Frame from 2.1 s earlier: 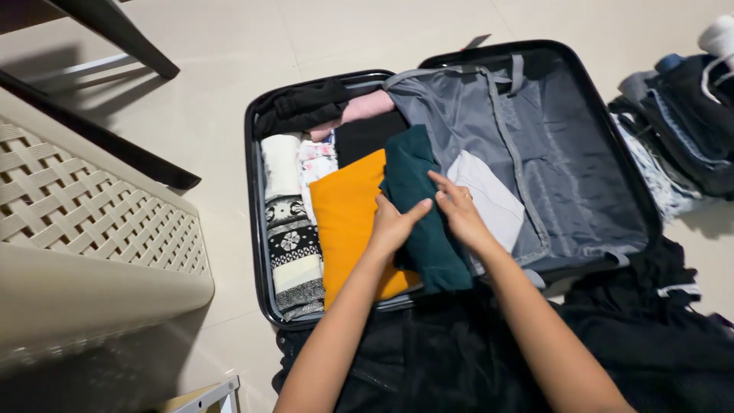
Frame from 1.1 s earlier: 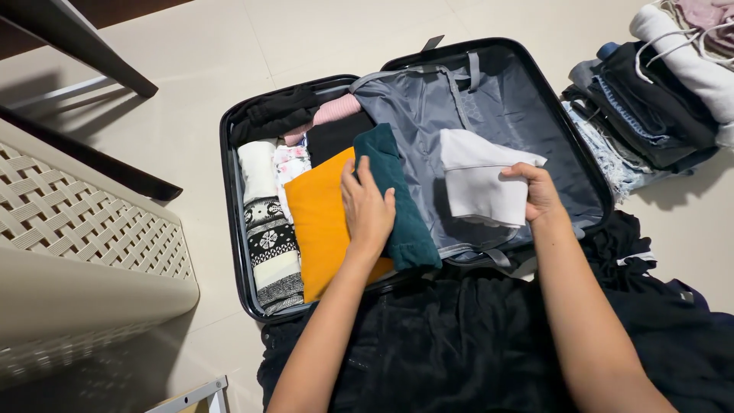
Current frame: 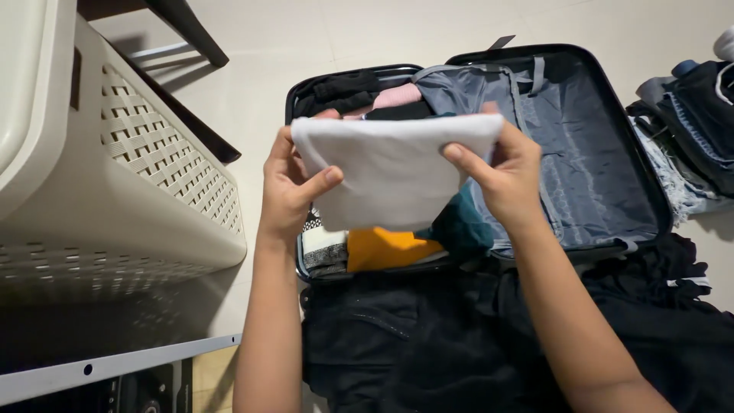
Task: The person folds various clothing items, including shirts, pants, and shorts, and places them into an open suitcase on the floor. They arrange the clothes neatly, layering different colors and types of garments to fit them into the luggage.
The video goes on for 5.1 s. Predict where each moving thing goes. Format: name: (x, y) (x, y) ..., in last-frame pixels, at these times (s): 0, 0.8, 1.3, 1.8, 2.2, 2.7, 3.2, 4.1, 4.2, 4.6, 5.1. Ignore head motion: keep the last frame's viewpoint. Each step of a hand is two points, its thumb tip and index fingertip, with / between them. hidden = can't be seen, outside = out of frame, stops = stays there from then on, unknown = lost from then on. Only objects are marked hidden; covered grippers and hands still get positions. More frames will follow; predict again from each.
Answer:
pale grey-white garment: (390, 170) (348, 222) (349, 231) (343, 266) (356, 214) (334, 191) (341, 131) (365, 108) (367, 106) (362, 109) (360, 109)
left hand: (343, 174)/(322, 125) (323, 209)/(301, 184) (325, 235)/(324, 217) (320, 234)/(314, 240) (331, 198)/(314, 179) (341, 178)/(343, 177) (347, 148)/(348, 128) (348, 123)/(352, 114) (349, 119)/(350, 109) (348, 116)/(353, 113) (369, 121)/(363, 101)
right hand: (441, 154)/(453, 127) (379, 208)/(411, 166) (387, 225)/(384, 216) (367, 242)/(357, 233) (362, 211)/(368, 195) (354, 189)/(361, 183) (360, 95)/(356, 97) (390, 108)/(397, 101) (390, 107)/(395, 100) (374, 101)/(372, 98) (373, 95)/(389, 76)

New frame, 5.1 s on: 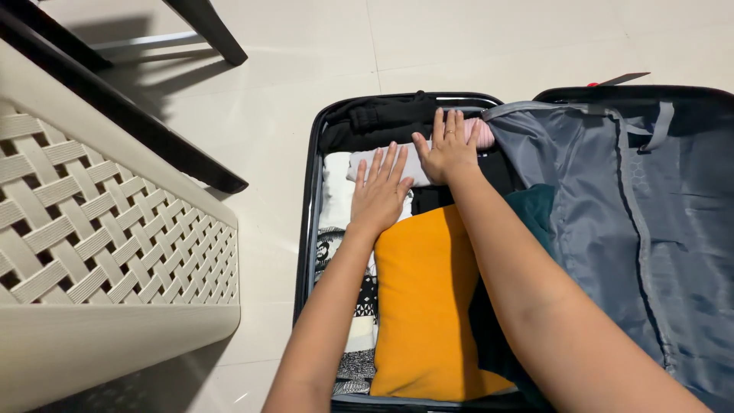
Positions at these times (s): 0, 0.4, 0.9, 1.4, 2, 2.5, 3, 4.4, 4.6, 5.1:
dark teal shorts: (516, 281) (516, 281) (578, 316) (605, 384) outside (546, 389) (548, 342) (418, 217) (420, 218) (403, 178)
left hand: (410, 180)/(403, 149) (406, 179)/(398, 151) (512, 305)/(465, 264) (554, 408)/(517, 346) outside/(635, 411) outside/(566, 409) (462, 352)/(451, 277) (350, 233)/(321, 257) (347, 231)/(347, 247) (344, 197)/(318, 174)
right hand: (416, 139)/(440, 112) (469, 179)/(502, 142) (636, 291)/(624, 271) (712, 373)/(668, 374) (710, 408)/(656, 355) outside outside/(727, 310) (493, 235)/(499, 244) (494, 235)/(492, 235) (470, 212)/(496, 179)

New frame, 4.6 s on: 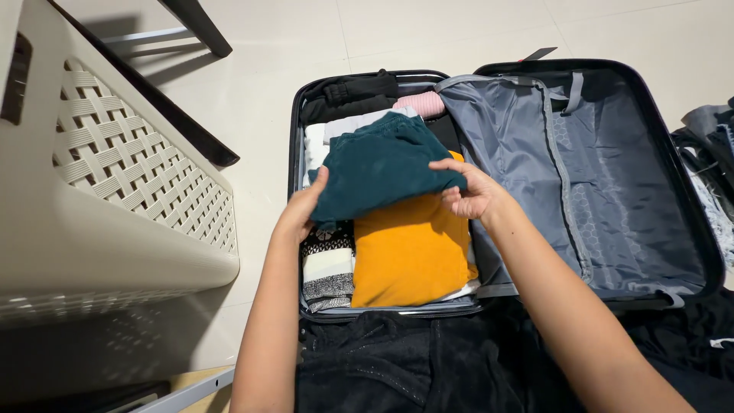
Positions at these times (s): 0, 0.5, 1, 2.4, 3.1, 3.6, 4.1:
dark teal shorts: (384, 168) (369, 136) (373, 142) (352, 163) stops
black Under Armour shorts: (697, 324) (697, 324) (697, 324) (697, 324) (697, 324) (726, 342) outside
left hand: (324, 167)/(327, 190) (322, 146)/(301, 133) (356, 132)/(342, 107) (440, 175)/(439, 152) (631, 281)/(655, 270) (643, 309)/(661, 296) (707, 328)/(684, 273)
right hand: (433, 164)/(434, 168) (414, 148)/(435, 126) (360, 146)/(364, 108) (447, 201)/(450, 185) (675, 280)/(723, 309) (712, 310)/(703, 312) outside

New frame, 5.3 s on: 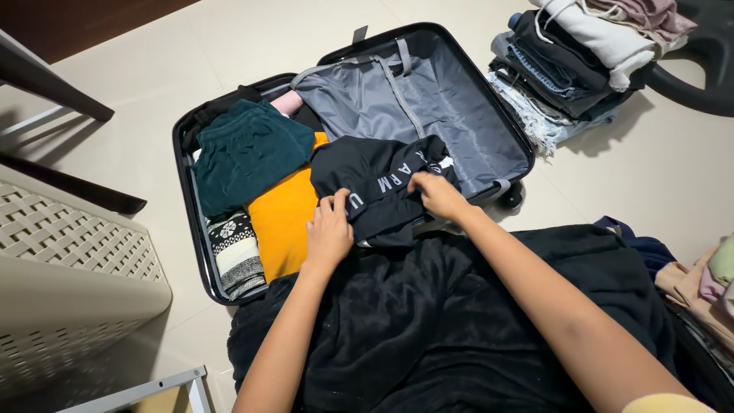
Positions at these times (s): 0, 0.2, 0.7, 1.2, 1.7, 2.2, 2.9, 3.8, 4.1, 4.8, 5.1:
black Under Armour shorts: (378, 186) (376, 186) (372, 154) (346, 138) (347, 137) (388, 232) (380, 238) (363, 242) (366, 249) (363, 254) (356, 247)
left hand: (340, 222)/(343, 194) (324, 205)/(333, 198) (279, 168)/(304, 132) (238, 125)/(242, 84) (212, 130)/(229, 106) (267, 182)/(264, 164) (266, 240)/(257, 228) (353, 264)/(357, 254) (344, 277)/(350, 268) (267, 233)/(263, 206) (256, 214)/(249, 198)
right hand: (425, 192)/(414, 187) (424, 195)/(422, 187) (463, 79)/(456, 70) (466, 50)/(441, 30) (490, 72)/(505, 40) (484, 157)/(491, 153) (287, 198)/(303, 185) (315, 171)/(311, 174) (313, 179)/(306, 185) (343, 220)/(351, 205) (367, 219)/(369, 191)

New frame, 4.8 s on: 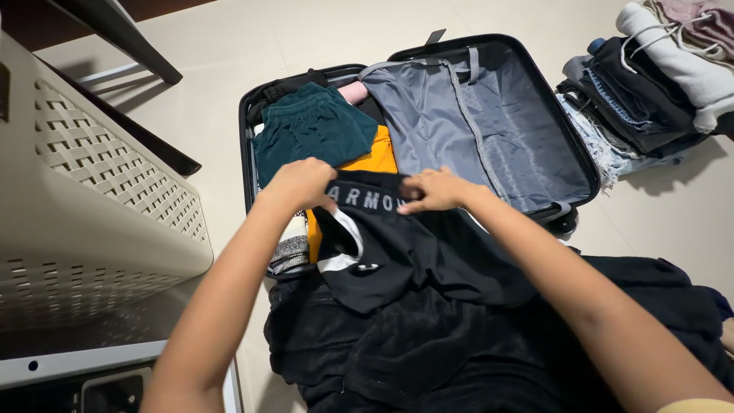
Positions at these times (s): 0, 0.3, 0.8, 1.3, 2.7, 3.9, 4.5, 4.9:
black Under Armour shorts: (419, 247) (410, 239) (405, 192) (406, 141) (327, 87) (351, 161) (327, 199) (323, 203)
left hand: (330, 209)/(330, 183) (321, 190)/(318, 174) (284, 145)/(280, 135) (303, 63)/(307, 46) (267, 50)/(257, 25) (303, 172)/(302, 189) (280, 207)/(265, 212) (280, 225)/(279, 216)
right hand: (400, 211)/(407, 199) (420, 215)/(424, 189) (505, 133)/(517, 121) (524, 38)/(519, 19) (374, 52)/(374, 14) (397, 160)/(400, 165) (367, 204)/(375, 194) (345, 215)/(376, 180)

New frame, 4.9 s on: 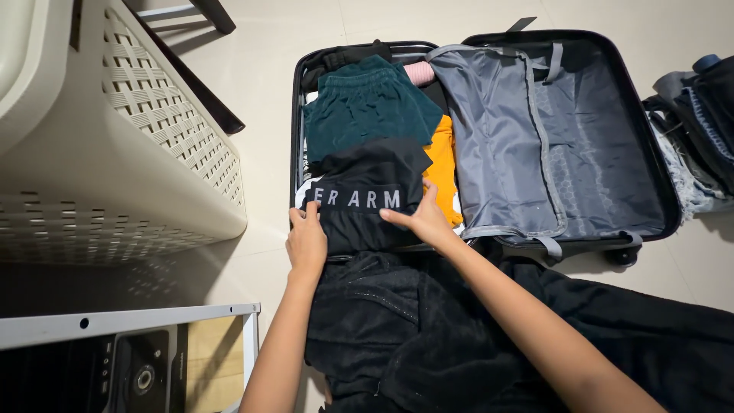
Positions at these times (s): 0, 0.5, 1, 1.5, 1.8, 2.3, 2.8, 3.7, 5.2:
black Under Armour shorts: (365, 197) (364, 193) (363, 200) (331, 188) stops
left hand: (317, 215)/(316, 204) (324, 218)/(314, 207) (368, 223)/(336, 154) (332, 190)/(311, 180) (334, 195)/(298, 177) (361, 223)/(314, 186) (363, 242)/(334, 194) (362, 236)/(322, 209) (381, 211)/(359, 187)
right hand: (388, 214)/(425, 180) (384, 179)/(396, 157) (376, 195)/(356, 172) (330, 162)/(323, 127) (340, 214)/(307, 160) (344, 210)/(303, 158) (315, 177)/(307, 156) (309, 178)/(316, 165) (439, 123)/(432, 109)

